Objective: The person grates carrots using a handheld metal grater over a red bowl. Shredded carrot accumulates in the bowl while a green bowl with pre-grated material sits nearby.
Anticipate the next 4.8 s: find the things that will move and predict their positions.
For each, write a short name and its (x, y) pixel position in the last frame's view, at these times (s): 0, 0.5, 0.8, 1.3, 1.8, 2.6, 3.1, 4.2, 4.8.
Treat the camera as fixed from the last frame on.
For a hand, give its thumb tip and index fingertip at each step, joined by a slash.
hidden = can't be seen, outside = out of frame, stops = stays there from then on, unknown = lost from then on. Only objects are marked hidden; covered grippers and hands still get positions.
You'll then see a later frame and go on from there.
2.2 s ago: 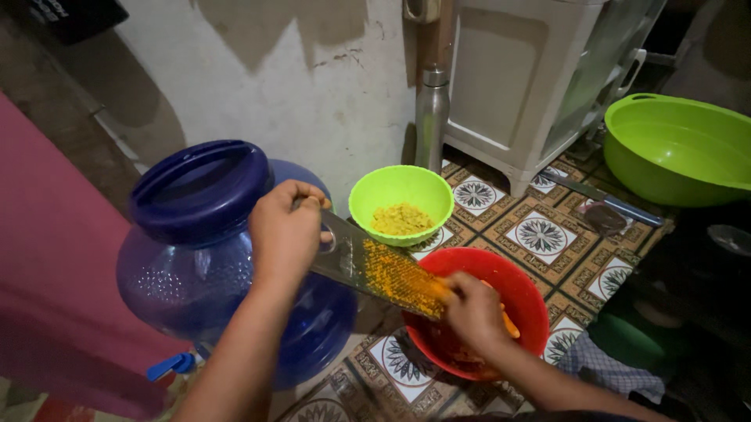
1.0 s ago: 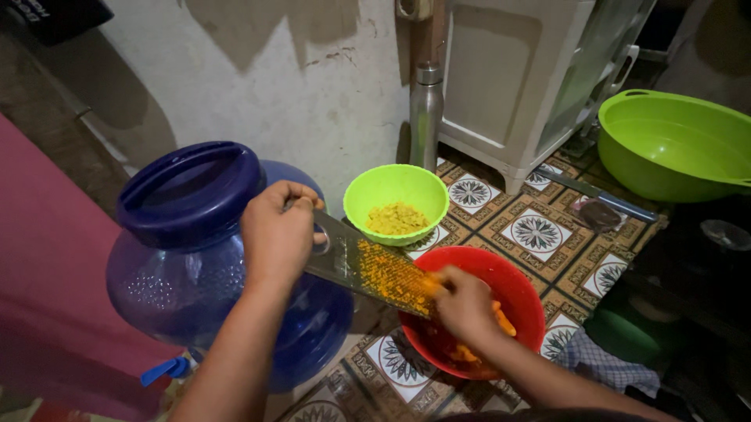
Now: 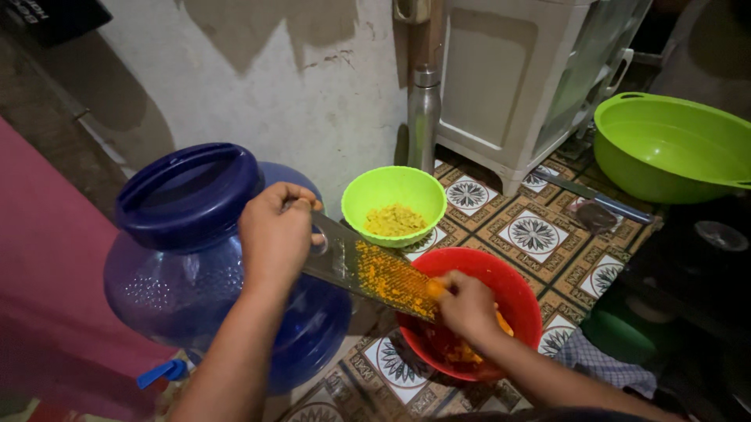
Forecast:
orange carrot piece: (435, 288) (442, 289) (397, 277) (403, 277) (389, 268) (440, 280) (403, 280) (477, 285) (465, 286)
right hand: (433, 286)/(434, 281) (437, 284)/(437, 280) (404, 282)/(401, 276) (415, 285)/(413, 278) (401, 276)/(399, 269) (441, 281)/(435, 279) (406, 286)/(409, 294) (480, 288)/(475, 274) (470, 294)/(469, 284)

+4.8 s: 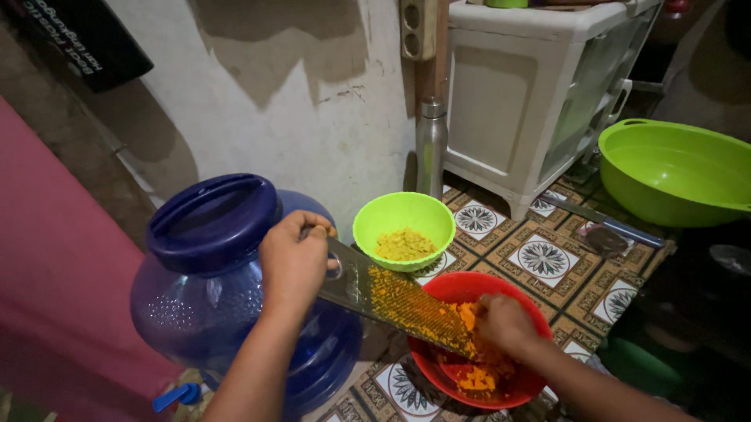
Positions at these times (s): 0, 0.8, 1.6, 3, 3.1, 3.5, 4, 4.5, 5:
orange carrot piece: (475, 312) (467, 322) (419, 302) (400, 294) (431, 302) (439, 284) (466, 316) (461, 316) (459, 315)
right hand: (480, 320)/(479, 310) (456, 320)/(458, 314) (425, 304)/(420, 301) (414, 302)/(411, 295) (433, 303)/(435, 298) (436, 292)/(436, 283) (454, 317)/(462, 318) (454, 319)/(454, 316) (458, 317)/(457, 312)

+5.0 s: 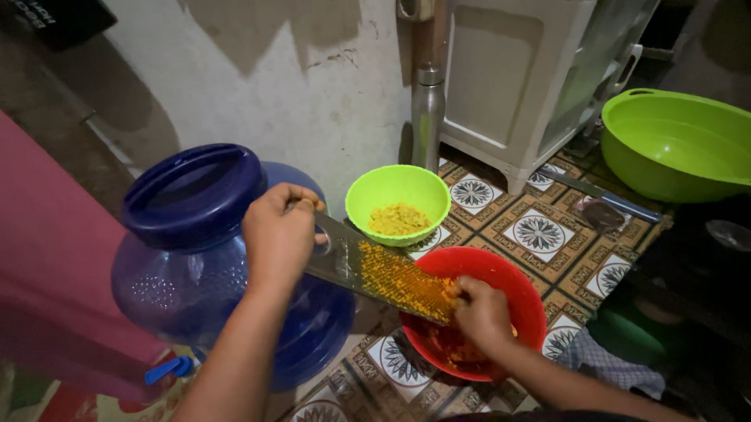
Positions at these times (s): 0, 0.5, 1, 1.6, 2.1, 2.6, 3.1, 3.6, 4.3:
orange carrot piece: (451, 290) (460, 291) (458, 290) (415, 274) (429, 280) (426, 277) (428, 276) (420, 274) (397, 274)
right hand: (449, 292)/(448, 286) (459, 293)/(455, 287) (460, 291)/(453, 283) (423, 280)/(417, 274) (430, 282)/(427, 278) (429, 278)/(423, 273) (427, 279)/(428, 276) (433, 282)/(425, 277) (419, 290)/(406, 279)

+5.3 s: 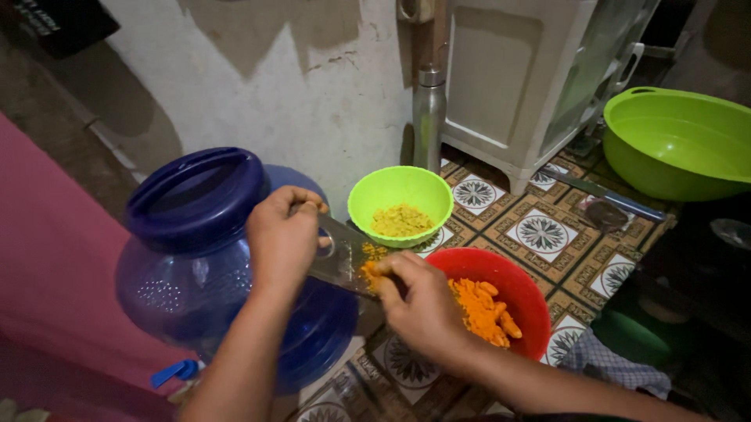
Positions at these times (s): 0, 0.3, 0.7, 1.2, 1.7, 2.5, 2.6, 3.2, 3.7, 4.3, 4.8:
orange carrot piece: (371, 271) (449, 301) (446, 288) (447, 297) (463, 288) (440, 293) (427, 287) (427, 283) (424, 291) (452, 296) (445, 292)
right hand: (387, 285)/(381, 275) (455, 311)/(448, 303) (456, 292)/(453, 280) (442, 304)/(438, 294) (461, 302)/(455, 277) (443, 306)/(439, 291) (438, 302)/(430, 288) (437, 290)/(435, 278) (436, 302)/(431, 300) (458, 299)/(445, 298) (453, 302)/(447, 293)

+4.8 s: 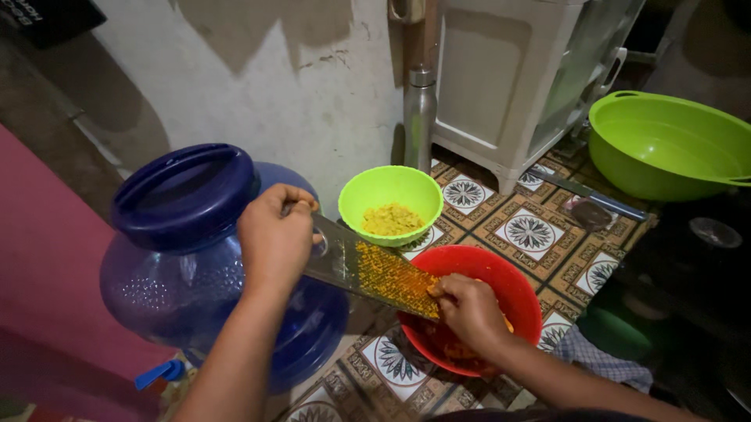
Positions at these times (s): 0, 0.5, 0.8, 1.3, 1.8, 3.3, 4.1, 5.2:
orange carrot piece: (435, 288) (410, 285) (444, 294) (422, 286) (411, 285) (408, 284) (429, 291) (437, 295)
right hand: (444, 299)/(437, 290) (433, 297)/(422, 297) (450, 299)/(439, 294) (432, 297)/(419, 288) (430, 300)/(418, 289) (425, 300)/(422, 291) (439, 302)/(430, 293) (456, 326)/(434, 304)

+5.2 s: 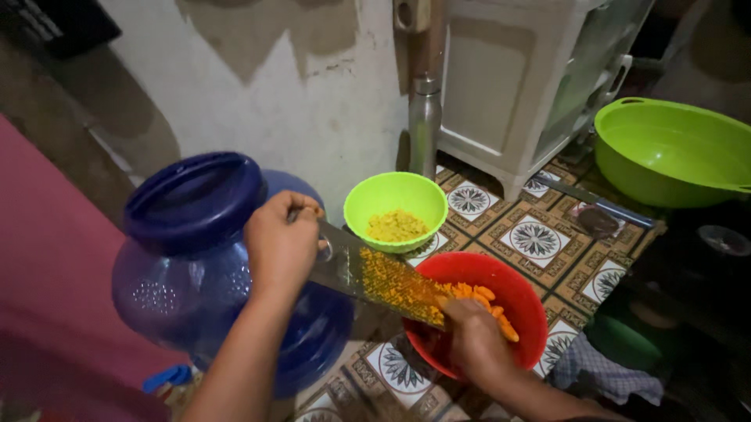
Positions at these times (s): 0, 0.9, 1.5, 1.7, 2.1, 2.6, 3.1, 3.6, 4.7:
flat metal grater: (371, 273) (383, 283) (382, 276) (378, 282) (360, 278) (361, 283) (368, 272) stops
left hand: (308, 209)/(318, 209) (322, 222)/(331, 220) (322, 216)/(331, 214) (316, 219)/(326, 217) (295, 216)/(306, 213) (299, 217)/(309, 216) (306, 208)/(315, 205) stops
right hand: (461, 333)/(439, 310) (470, 319)/(447, 303) (455, 311)/(451, 302) (474, 305)/(462, 300) (483, 327)/(476, 301) (467, 322)/(462, 306) (473, 322)/(467, 311) (470, 333)/(461, 319) (449, 302)/(448, 297)

